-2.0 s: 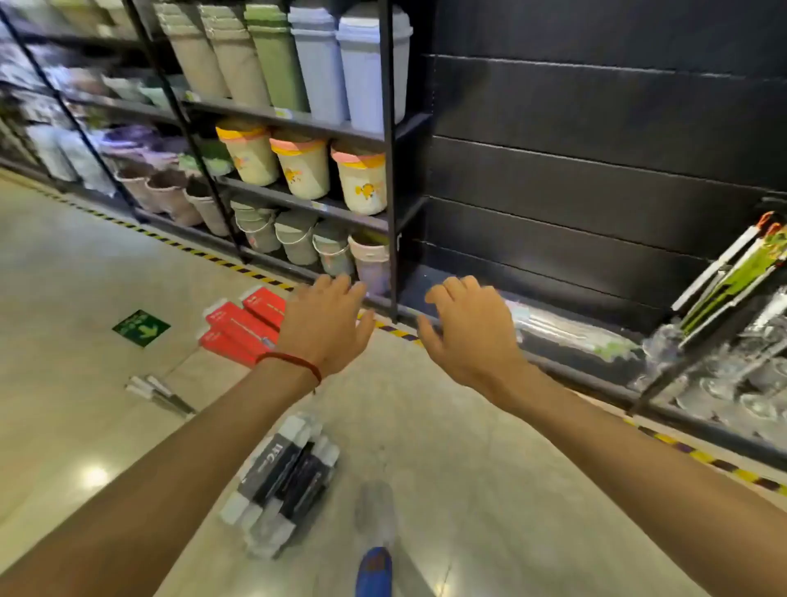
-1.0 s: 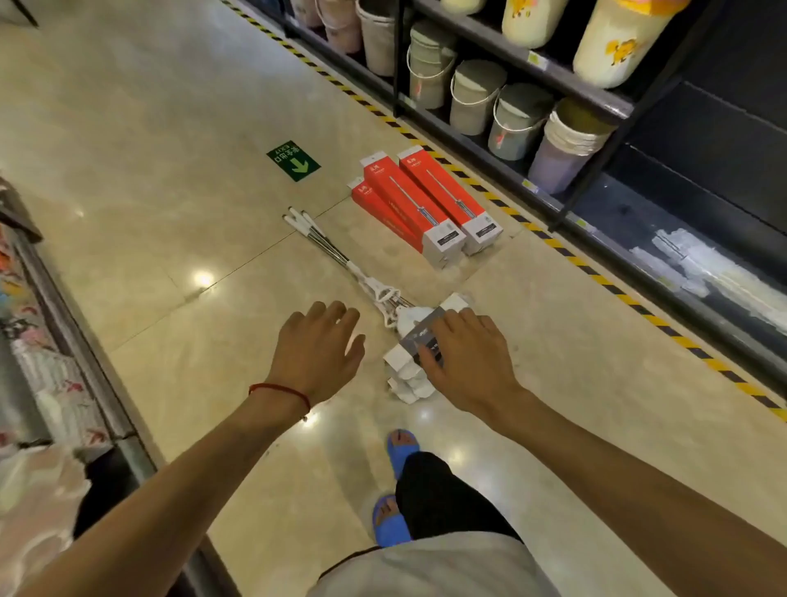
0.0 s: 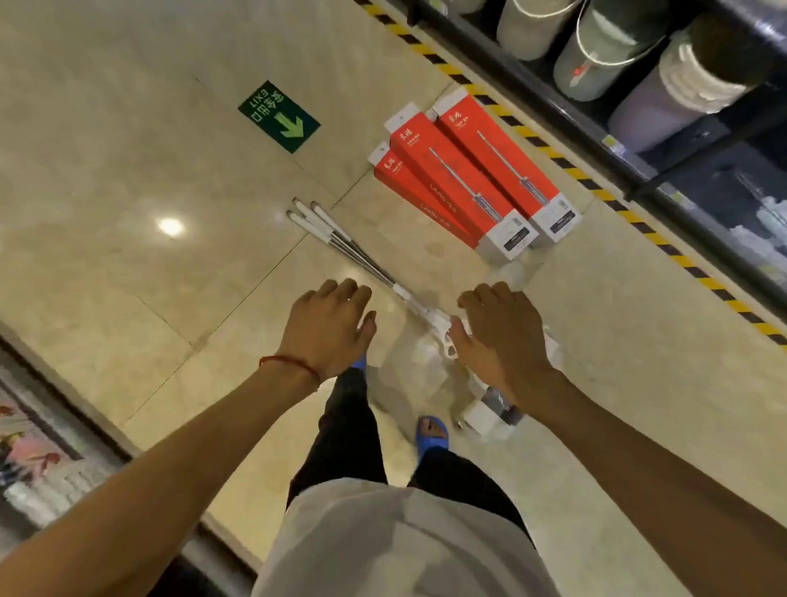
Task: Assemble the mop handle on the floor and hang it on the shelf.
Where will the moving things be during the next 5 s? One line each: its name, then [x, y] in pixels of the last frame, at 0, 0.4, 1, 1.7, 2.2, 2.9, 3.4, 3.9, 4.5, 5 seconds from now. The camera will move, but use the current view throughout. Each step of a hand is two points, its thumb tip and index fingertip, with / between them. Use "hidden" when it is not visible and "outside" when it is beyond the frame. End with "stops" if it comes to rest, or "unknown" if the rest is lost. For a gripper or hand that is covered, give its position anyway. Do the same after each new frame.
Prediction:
white sponge mop with steel handle: [398, 289] [398, 289] [398, 289] [404, 282] [434, 280] [527, 286] outside outside outside outside
left hand: [368, 317]/[355, 309] [346, 279]/[338, 274] [363, 310]/[357, 311] [373, 287]/[371, 293] [399, 245]/[406, 251] [532, 193]/[540, 222] outside unknown
right hand: [459, 320]/[473, 319] [417, 295]/[426, 297] [408, 300]/[414, 292] [405, 288]/[412, 291] [432, 287]/[437, 293] [521, 287]/[514, 289] [776, 511]/[705, 483] outside unknown

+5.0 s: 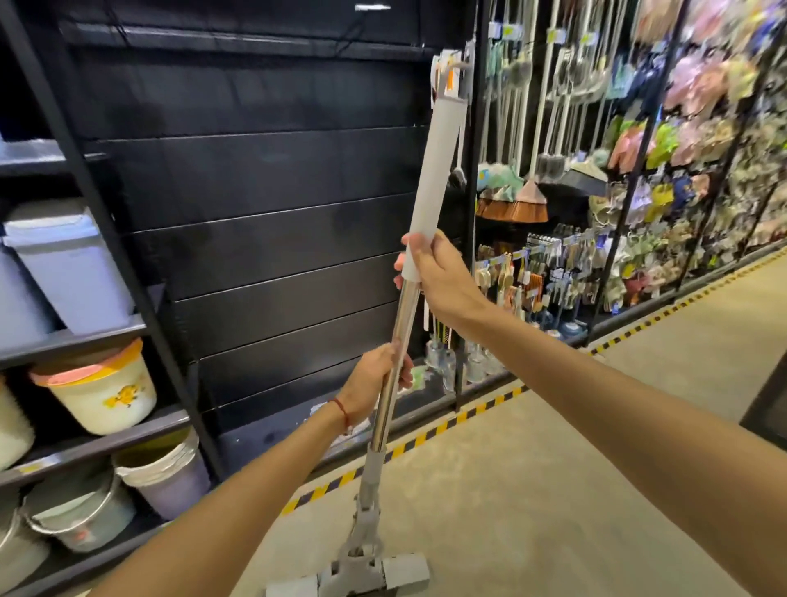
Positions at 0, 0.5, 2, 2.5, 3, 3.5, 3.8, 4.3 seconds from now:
white sponge mop with steel handle: [376, 453] [424, 324] [386, 194] [379, 201] [368, 208] [355, 200] stops
left hand: [398, 338]/[409, 369] [417, 218]/[425, 244] [383, 123]/[387, 141] [377, 127]/[380, 146] [363, 134]/[367, 149] [350, 137]/[354, 150] [349, 138]/[353, 150] [345, 156]/[340, 152]
right hand: [411, 234]/[402, 241] [403, 160]/[396, 170] [373, 72]/[371, 77] [367, 80]/[364, 83] [353, 90]/[355, 104] [343, 100]/[353, 109] [340, 101]/[344, 109] [355, 140]/[353, 140]

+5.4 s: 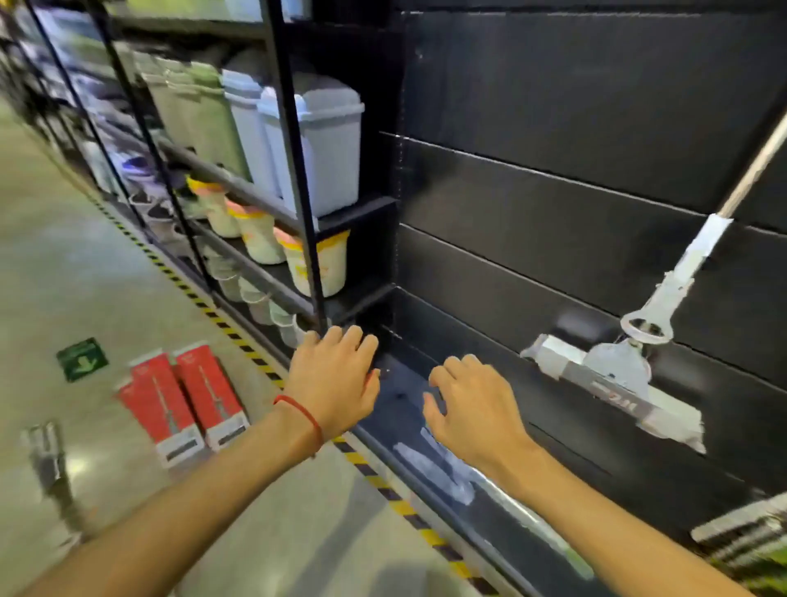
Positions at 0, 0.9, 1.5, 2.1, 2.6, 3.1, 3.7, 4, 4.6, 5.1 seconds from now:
white sponge mop with steel handle: [64, 502] [64, 502] [64, 502] [64, 502] [64, 502] [64, 502] [64, 502] [64, 502] [32, 499] outside
left hand: [374, 373]/[361, 354] outside outside outside outside outside outside outside outside outside
right hand: [429, 401]/[444, 400] outside outside outside outside outside outside [35, 502]/[52, 500] [25, 501]/[27, 501] outside

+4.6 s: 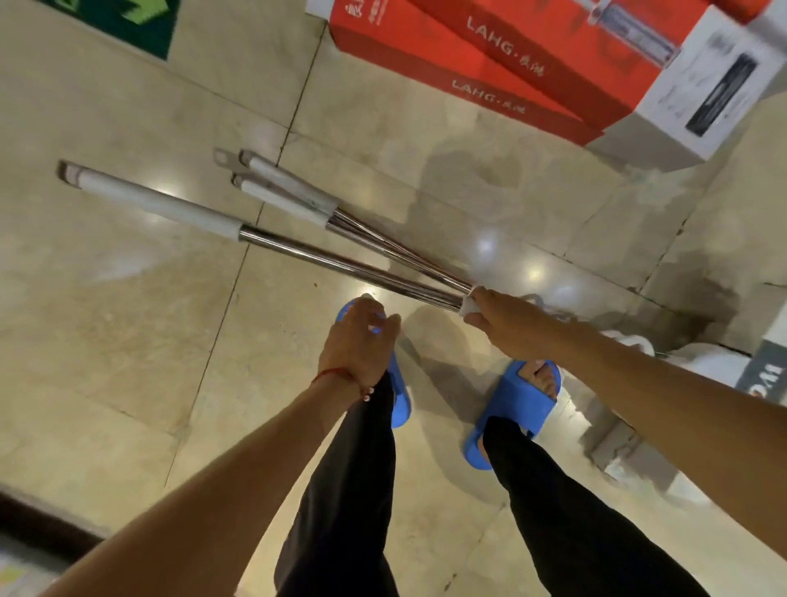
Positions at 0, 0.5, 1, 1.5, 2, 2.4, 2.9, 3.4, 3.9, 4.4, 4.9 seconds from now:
white sponge mop with steel handle: [466, 305] [556, 353] [766, 584] hidden hidden hidden hidden hidden hidden hidden hidden
left hand: [393, 312]/[388, 318] [342, 266]/[358, 275] [436, 289]/[479, 345] unknown
right hand: [475, 317]/[485, 317] [550, 361]/[547, 366] [705, 549]/[675, 488] unknown

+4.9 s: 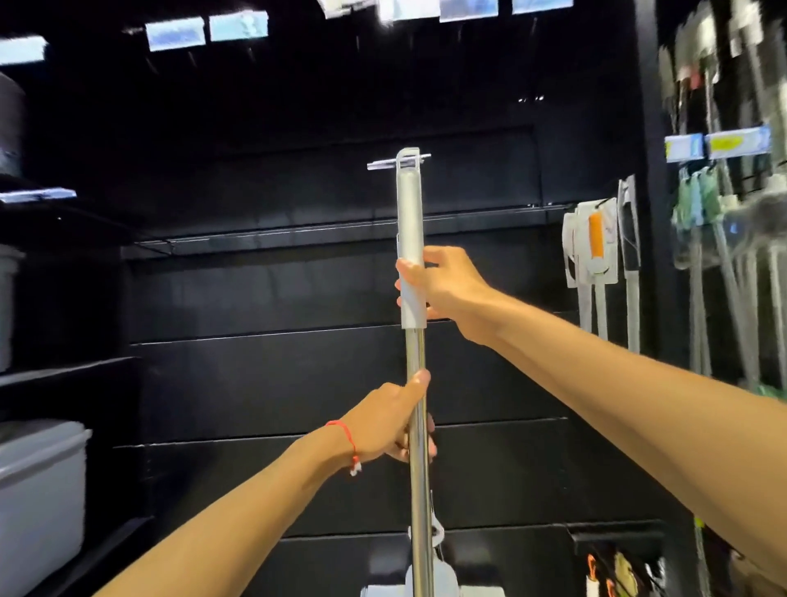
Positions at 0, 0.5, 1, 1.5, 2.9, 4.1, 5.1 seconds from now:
white sponge mop with steel handle: [423, 583] [423, 444] [403, 431] [398, 432] [408, 412] [413, 456] hidden
left hand: [425, 371]/[430, 432] [415, 336]/[422, 379] [408, 333]/[415, 369] [410, 339]/[414, 373] [410, 375]/[408, 372] outside unknown
right hand: [398, 259]/[402, 265] [393, 257]/[398, 257] [393, 264]/[398, 265] [397, 279]/[409, 297] [410, 338]/[414, 327] outside unknown

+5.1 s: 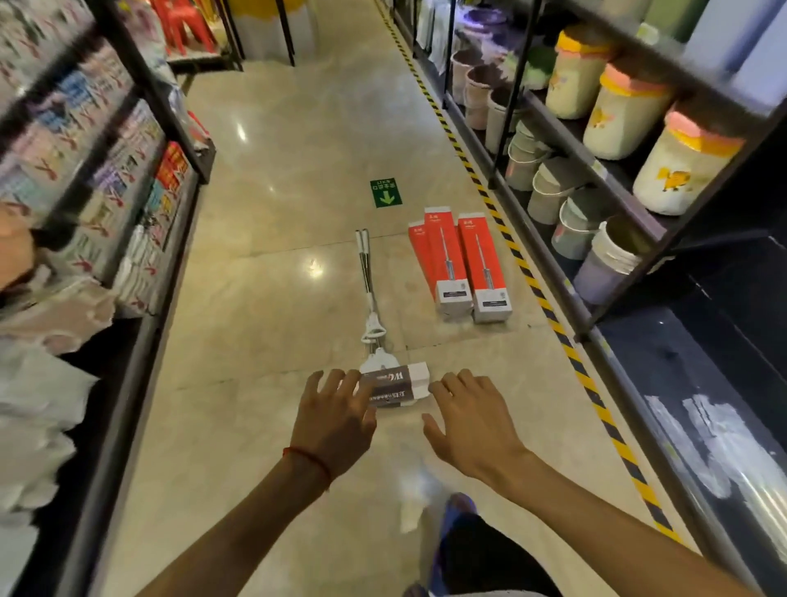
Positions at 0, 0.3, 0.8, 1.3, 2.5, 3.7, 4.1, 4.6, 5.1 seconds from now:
white sponge mop with steel handle: [371, 314] [371, 314] [371, 314] [371, 314] [371, 314] [369, 305] [367, 283] [373, 265] [341, 262]
left hand: [363, 421]/[359, 397] [304, 372]/[299, 352] [250, 283]/[249, 270] [224, 213]/[228, 203] [328, 177]/[333, 181] [346, 257]/[349, 258] [361, 228]/[361, 230] [384, 204]/[384, 205] [384, 202]/[381, 201]
right hand: [429, 417]/[440, 406] [366, 352]/[374, 340] [298, 265]/[314, 265] [269, 215]/[287, 222] [341, 196]/[347, 207] [365, 289]/[370, 291] [364, 281]/[366, 280] [371, 261]/[371, 262] [338, 254]/[341, 257]

